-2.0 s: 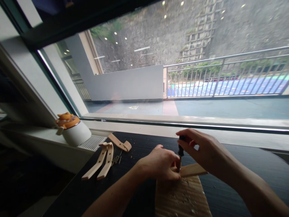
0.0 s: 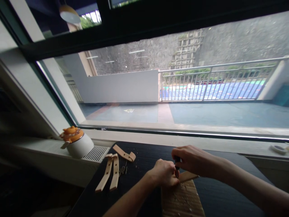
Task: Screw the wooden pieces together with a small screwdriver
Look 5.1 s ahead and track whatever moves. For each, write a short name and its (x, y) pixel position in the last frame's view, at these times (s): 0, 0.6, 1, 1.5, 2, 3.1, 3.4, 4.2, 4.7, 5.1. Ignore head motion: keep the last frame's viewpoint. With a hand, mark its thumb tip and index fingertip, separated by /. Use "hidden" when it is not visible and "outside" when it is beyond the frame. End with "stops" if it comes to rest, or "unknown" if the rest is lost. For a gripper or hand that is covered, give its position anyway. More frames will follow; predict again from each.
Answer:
left hand: (180, 180)/(177, 180) (178, 179)/(177, 179) (178, 177)/(176, 178) (178, 179)/(178, 179) (177, 179)/(178, 179) (178, 178)/(178, 178) (178, 180)/(179, 175) (168, 183)/(168, 165) (179, 185)/(175, 180) (180, 182)/(175, 183)
right hand: (178, 163)/(176, 164) (181, 162)/(179, 165) (182, 161)/(178, 165) (184, 162)/(180, 165) (184, 162)/(184, 167) (182, 162)/(182, 166) stops

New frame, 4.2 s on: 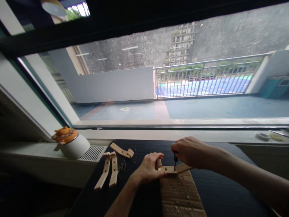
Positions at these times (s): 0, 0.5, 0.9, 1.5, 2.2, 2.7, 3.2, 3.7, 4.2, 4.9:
small black screwdriver: (176, 158) (176, 159) (176, 158) (180, 164) stops
curved wooden piece with holes: (176, 170) (179, 170) (179, 169) (183, 177) stops
left hand: (166, 175)/(166, 158) (177, 175)/(173, 171) (177, 172)/(173, 174) (179, 177)/(177, 179) (180, 178)/(176, 179) (180, 177)/(176, 180) (179, 178)/(176, 181) (180, 178)/(176, 180) (179, 178)/(176, 180) (180, 177)/(176, 177)
right hand: (178, 153)/(179, 156) (179, 154)/(179, 158) (178, 153)/(179, 156) (184, 160)/(182, 164) (183, 158)/(182, 163) (184, 159)/(182, 163) (183, 160)/(180, 161) (181, 158)/(182, 161) (185, 158)/(184, 165) (183, 158)/(182, 162)

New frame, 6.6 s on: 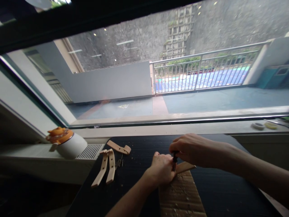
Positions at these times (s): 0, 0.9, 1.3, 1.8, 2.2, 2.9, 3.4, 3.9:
right hand: (179, 153)/(180, 160) (178, 152)/(180, 156) (180, 152)/(181, 159) (181, 153)/(181, 159) (180, 151)/(184, 159) (181, 154)/(183, 161) stops

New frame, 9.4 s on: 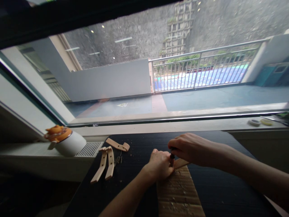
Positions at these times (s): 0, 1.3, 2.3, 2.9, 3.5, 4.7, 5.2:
small black screwdriver: (172, 155) (173, 156) (170, 137) stops
curved wooden piece with holes: (176, 165) (177, 164) (173, 147) stops
left hand: (173, 167)/(171, 167) (174, 166)/(171, 167) (170, 151)/(169, 151) (170, 152)/(170, 149) (168, 150)/(169, 150) (171, 153)/(171, 150) (170, 153)/(170, 149)
right hand: (175, 150)/(177, 155) (177, 151)/(179, 157) (171, 134)/(170, 138) (170, 134)/(167, 131) (168, 134)/(161, 128) (170, 133)/(165, 127) (169, 132)/(164, 129)

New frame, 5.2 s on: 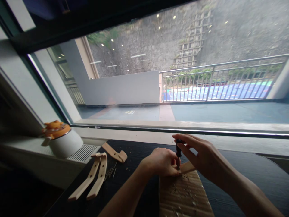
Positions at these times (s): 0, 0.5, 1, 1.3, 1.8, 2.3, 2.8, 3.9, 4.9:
right hand: (180, 143)/(172, 138) (181, 144)/(173, 139) (181, 142)/(176, 138) (181, 144)/(172, 140) (182, 143)/(176, 139) (180, 144)/(175, 141) (181, 145)/(174, 140) (182, 144)/(178, 140) (181, 145)/(174, 142)

